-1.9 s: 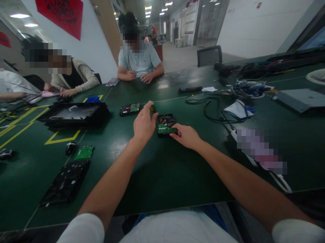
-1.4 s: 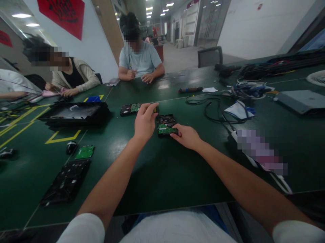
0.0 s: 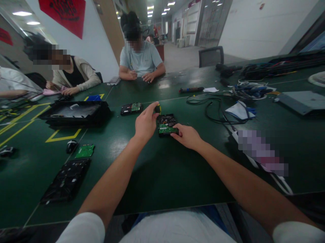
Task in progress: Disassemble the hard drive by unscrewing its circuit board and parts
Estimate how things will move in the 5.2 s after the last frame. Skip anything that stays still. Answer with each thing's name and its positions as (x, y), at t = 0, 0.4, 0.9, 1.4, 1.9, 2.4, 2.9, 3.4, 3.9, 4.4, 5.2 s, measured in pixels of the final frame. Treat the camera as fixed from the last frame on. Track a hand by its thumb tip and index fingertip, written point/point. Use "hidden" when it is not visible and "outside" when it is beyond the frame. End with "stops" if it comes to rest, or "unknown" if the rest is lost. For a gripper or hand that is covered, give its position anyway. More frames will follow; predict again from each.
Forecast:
left hand: (156, 114)/(159, 103) (160, 115)/(159, 105) (157, 115)/(158, 105) (159, 115)/(159, 106) (160, 114)/(162, 105) (159, 116)/(159, 104) (162, 118)/(159, 106) (161, 118)/(157, 103) stops

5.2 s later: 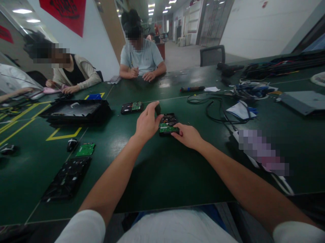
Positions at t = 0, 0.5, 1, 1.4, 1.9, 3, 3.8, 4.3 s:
left hand: (160, 116)/(159, 103) (157, 114)/(158, 103) (158, 116)/(161, 102) (157, 114)/(157, 103) (159, 113)/(154, 105) (159, 112)/(156, 104) (154, 111)/(156, 103) (157, 113)/(156, 104)

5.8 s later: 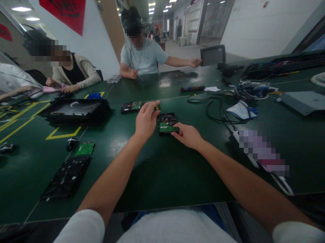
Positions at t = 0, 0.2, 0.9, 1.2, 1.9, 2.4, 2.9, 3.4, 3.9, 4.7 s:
left hand: (157, 110)/(160, 103) (162, 114)/(158, 104) (164, 115)/(159, 106) (159, 112)/(159, 104) (162, 114)/(160, 104) (160, 113)/(159, 102) (156, 110)/(159, 104) (161, 111)/(159, 105) (158, 111)/(160, 102) (162, 114)/(159, 102)

